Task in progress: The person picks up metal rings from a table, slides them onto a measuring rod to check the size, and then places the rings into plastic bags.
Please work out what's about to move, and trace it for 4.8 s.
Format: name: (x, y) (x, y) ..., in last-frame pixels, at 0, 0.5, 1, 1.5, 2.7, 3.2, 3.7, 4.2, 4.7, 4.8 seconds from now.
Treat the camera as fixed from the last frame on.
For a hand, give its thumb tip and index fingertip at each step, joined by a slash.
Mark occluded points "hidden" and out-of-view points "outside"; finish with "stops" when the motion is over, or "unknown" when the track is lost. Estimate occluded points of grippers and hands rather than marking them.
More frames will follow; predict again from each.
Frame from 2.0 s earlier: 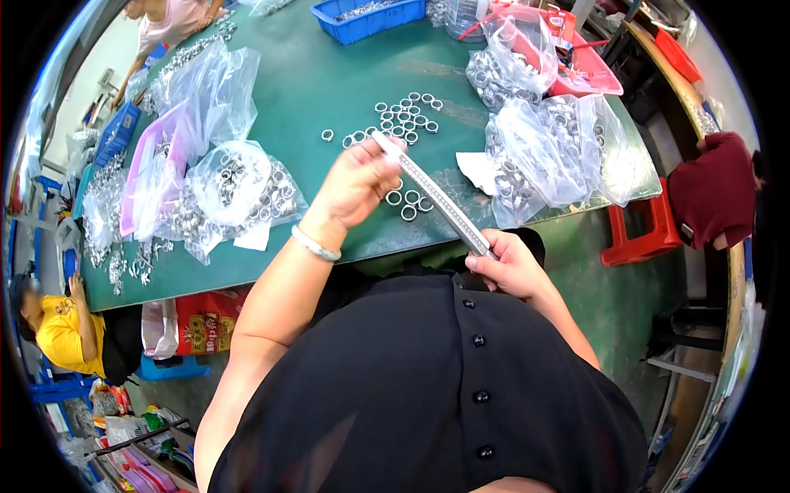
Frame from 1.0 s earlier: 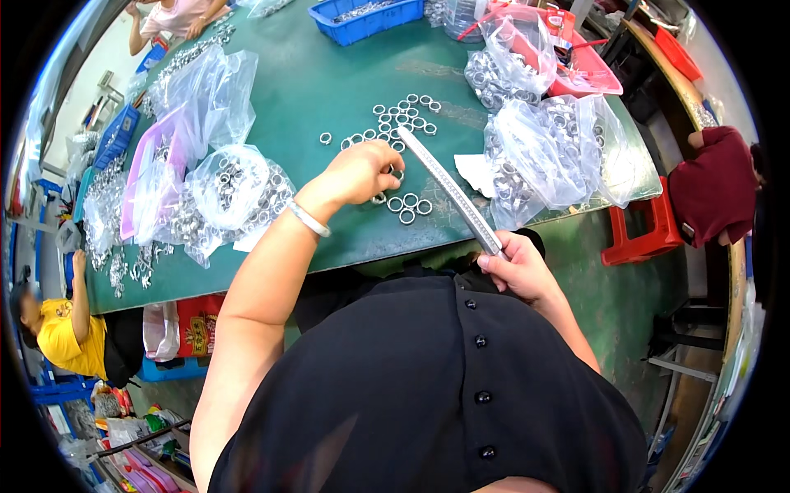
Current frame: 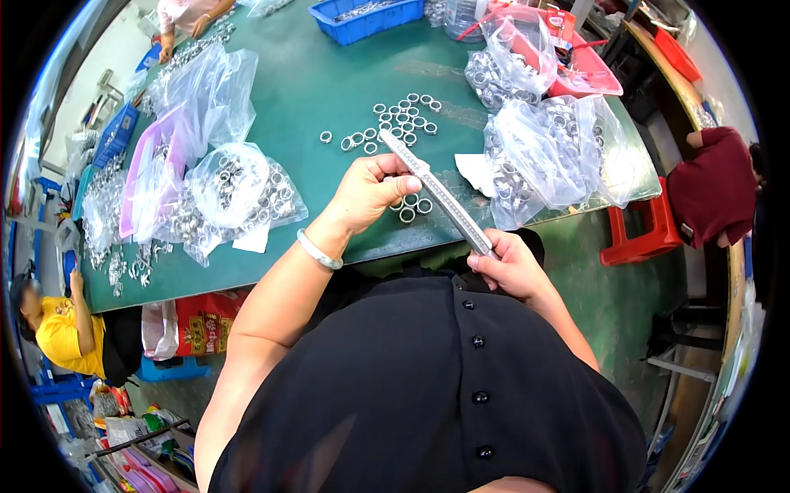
metal ring sizing rod: (439, 192) (436, 196) (450, 193) (450, 198) (434, 195) (471, 201) (553, 214) (561, 202) (509, 199) (496, 195)
silver metal ring: (421, 169) (386, 154) hidden hidden hidden hidden hidden hidden hidden hidden
silver metal ring: (396, 203) (396, 203) (395, 203) (372, 139) (420, 184) (426, 100) hidden hidden hidden hidden
left hand: (419, 182)/(425, 169) (388, 152)/(395, 154) (388, 204)/(398, 189) (374, 135)/(376, 155) (423, 194)/(428, 181) (424, 100)/(426, 100) (615, 128)/(608, 108) (552, 144)/(552, 139) (417, 215)/(432, 193) (418, 212)/(431, 194)
right hand: (469, 260)/(479, 260) (468, 263)/(477, 262) (479, 262)/(485, 262) (479, 264)/(482, 261) (465, 262)/(475, 262) (495, 277)/(503, 276) (547, 293)/(553, 294) (550, 282)/(554, 281) (518, 280)/(523, 279) (510, 276)/(515, 275)

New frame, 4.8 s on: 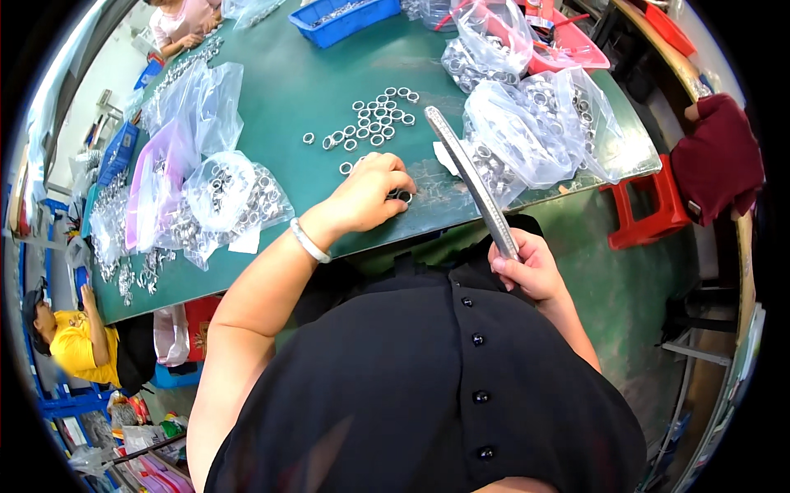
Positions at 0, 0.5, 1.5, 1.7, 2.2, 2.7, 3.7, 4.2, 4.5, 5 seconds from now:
metal ring sizing rod: (475, 180) (436, 190) (413, 184) (433, 178) (440, 175) (434, 191) (419, 185) (437, 181) (436, 186) (414, 197)
silver metal ring: (405, 197) (376, 133) (343, 138) (341, 149) hidden hidden hidden hidden hidden hidden
silver metal ring: (390, 190) (390, 190) (390, 190) (390, 190) (394, 167) (381, 135) (358, 141) hidden hidden hidden
silver metal ring: (386, 206) (386, 206) (386, 206) (386, 206) (386, 206) (386, 206) (386, 206) (390, 192) (392, 184) (376, 176)
left hand: (400, 203)/(410, 185) (374, 135)/(384, 133) (346, 141)/(354, 136) (347, 143)/(355, 134) (396, 166)/(388, 169) (381, 131)/(383, 153) (356, 145)/(368, 140) (394, 202)/(372, 205) (394, 186)/(386, 179) (377, 184)/(383, 165)
right hand: (495, 262)/(501, 261) (468, 255)/(478, 255) (450, 247)/(462, 247) (462, 245)/(472, 246) (469, 244)/(478, 245) (463, 250)/(473, 249) (456, 249)/(466, 248) (466, 247)/(476, 248) (467, 250)/(473, 247) (458, 258)/(467, 255)

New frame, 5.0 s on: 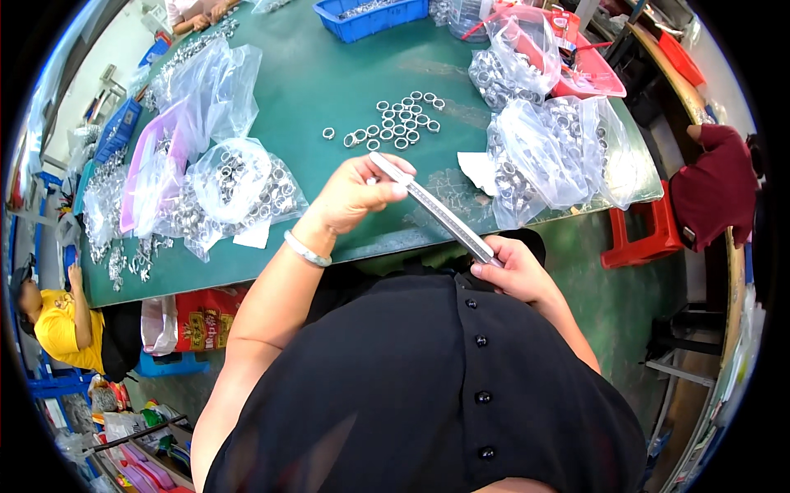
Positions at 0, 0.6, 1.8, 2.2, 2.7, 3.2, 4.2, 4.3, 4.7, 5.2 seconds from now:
metal ring sizing rod: (433, 205) (429, 201) (447, 189) (452, 183) (448, 185) (445, 188) (422, 184) (421, 185) (419, 185) (435, 182)
silver metal ring: hidden hidden hidden hidden (350, 140) (364, 123) (422, 185) (422, 185) (422, 189) (442, 186)
left hand: (404, 189)/(409, 170) (414, 196)/(419, 183) (349, 156)/(346, 150) (346, 140)/(339, 127) (353, 147)/(348, 129) (368, 126)/(372, 114) (422, 194)/(428, 182) (421, 195)/(428, 182) (421, 199)/(427, 184) (436, 183)/(440, 171)
right hand: (472, 269)/(481, 266) (463, 266)/(471, 265) (474, 257)/(484, 259) (477, 253)/(487, 255) unknown

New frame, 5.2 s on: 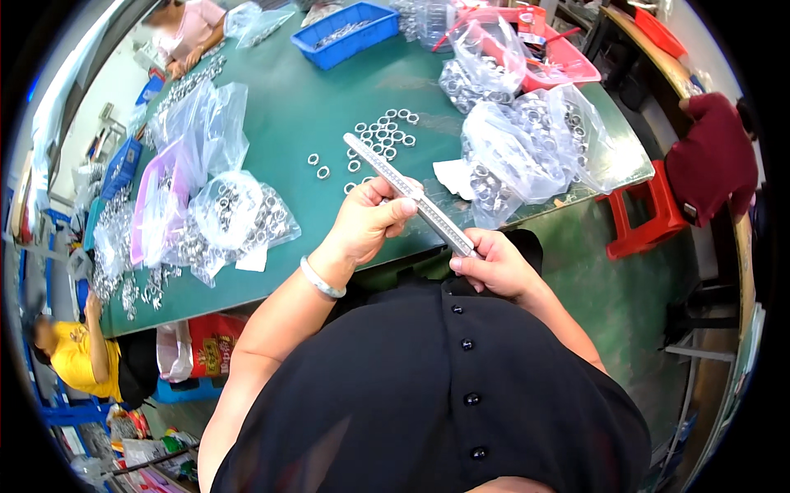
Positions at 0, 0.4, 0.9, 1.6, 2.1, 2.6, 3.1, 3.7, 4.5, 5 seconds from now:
metal ring sizing rod: (411, 194) (484, 206) (553, 214) (540, 207) (466, 196) (428, 193) (401, 194) (406, 193) (404, 209) (394, 209)
silver metal ring: (415, 197) (428, 90) hidden hidden hidden hidden hidden hidden hidden hidden
silver metal ring: hidden hidden hidden hidden (407, 141) (403, 171) (372, 175) hidden hidden hidden
silver metal ring: (360, 198) (360, 198) (360, 198) (360, 198) (360, 198) (360, 198) (360, 198) (360, 198) (335, 165) (356, 191)
left hand: (407, 195)/(412, 183) (434, 93)/(434, 90) (591, 109)/(579, 101) (477, 90)/(475, 97) (405, 146)/(410, 133) (398, 177)/(408, 161) (368, 177)/(379, 165) (338, 177)/(343, 170) (340, 173)/(343, 163) (361, 200)/(365, 183)
right hand: (453, 264)/(463, 261) (512, 279)/(519, 277) (557, 287)/(562, 286) (545, 281)/(549, 281) (489, 268)/(496, 267) (458, 262)/(468, 262) (435, 258)/(447, 256) (440, 258)/(450, 256) (444, 268)/(452, 265) (434, 266)/(443, 263)

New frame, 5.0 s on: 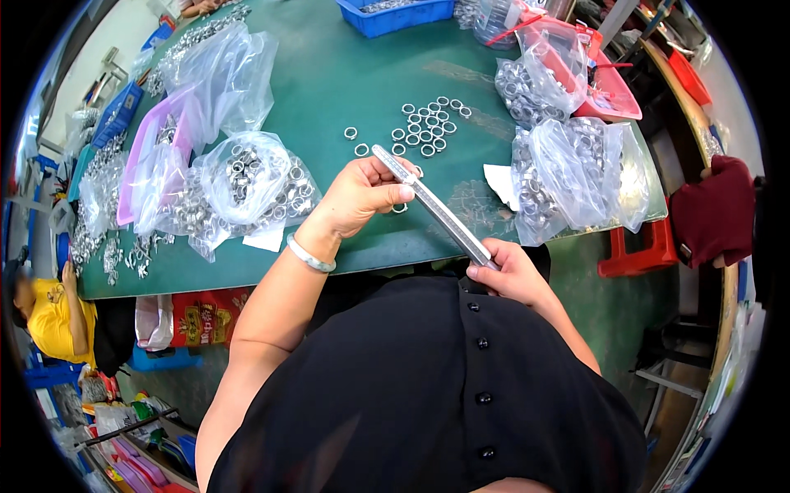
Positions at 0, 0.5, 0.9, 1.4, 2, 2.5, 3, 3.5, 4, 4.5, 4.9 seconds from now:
metal ring sizing rod: (434, 203) (450, 192) (462, 185) (457, 186) (450, 188) (457, 187) (458, 190) (447, 190) (445, 190) (475, 183) (474, 186)
silver metal ring: (410, 181) (354, 146) hidden hidden hidden hidden hidden hidden hidden hidden hidden
silver metal ring: hidden hidden (397, 136) (415, 135) (428, 160) hidden hidden hidden hidden hidden hidden
silver metal ring: hidden hidden hidden hidden hidden hidden (398, 122) (424, 161) (419, 159) hidden hidden
left hand: (412, 192)/(416, 172) (365, 129)/(370, 120) (388, 140)/(398, 128) (412, 144)/(420, 134) (424, 161)/(428, 151) (392, 126)/(385, 134) (400, 130)/(404, 120) (421, 173)/(431, 156) (413, 155)/(422, 150) (391, 105)/(393, 108) (422, 129)/(394, 134)
right hand: (468, 271)/(477, 268) (477, 264)/(487, 264) (485, 259)/(489, 258) (481, 258)/(491, 259) (477, 260)/(486, 260) (483, 263)/(487, 261) (483, 261)/(491, 262) (475, 260)/(485, 261) (473, 261)/(482, 261) (491, 257)/(500, 261) unknown

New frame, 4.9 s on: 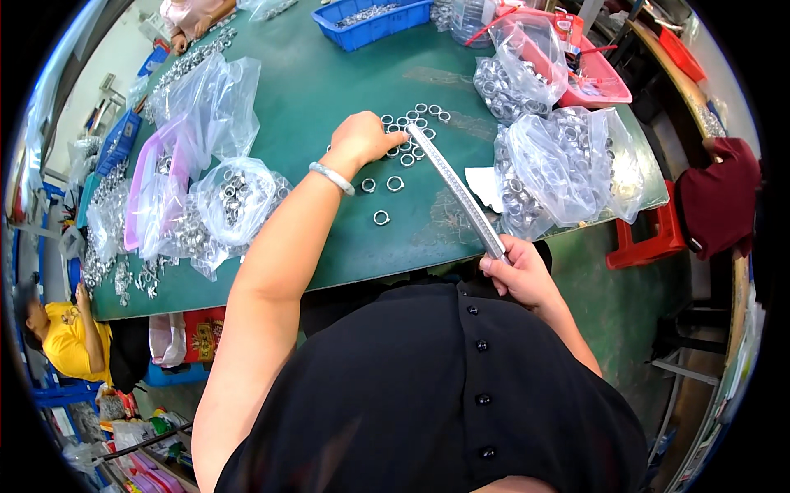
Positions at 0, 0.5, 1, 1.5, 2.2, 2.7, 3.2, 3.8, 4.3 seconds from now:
metal ring sizing rod: (457, 190) (455, 193) (440, 198) (430, 201) (456, 193) (458, 194) (448, 195) (442, 192) (443, 201)
silver metal ring: hidden (386, 122) (413, 172) (404, 180) hidden hidden hidden hidden hidden
silver metal ring: hidden hidden hidden hidden (398, 118) (397, 107) (391, 132) (414, 162) hidden
left hand: (404, 137)/(377, 145) (386, 129)/(389, 131) (405, 175)/(415, 167) (401, 183)/(407, 173) (397, 123)/(394, 110) (397, 113)/(397, 112) (393, 127)/(394, 148) (392, 150)/(415, 160) (290, 137)/(300, 138)

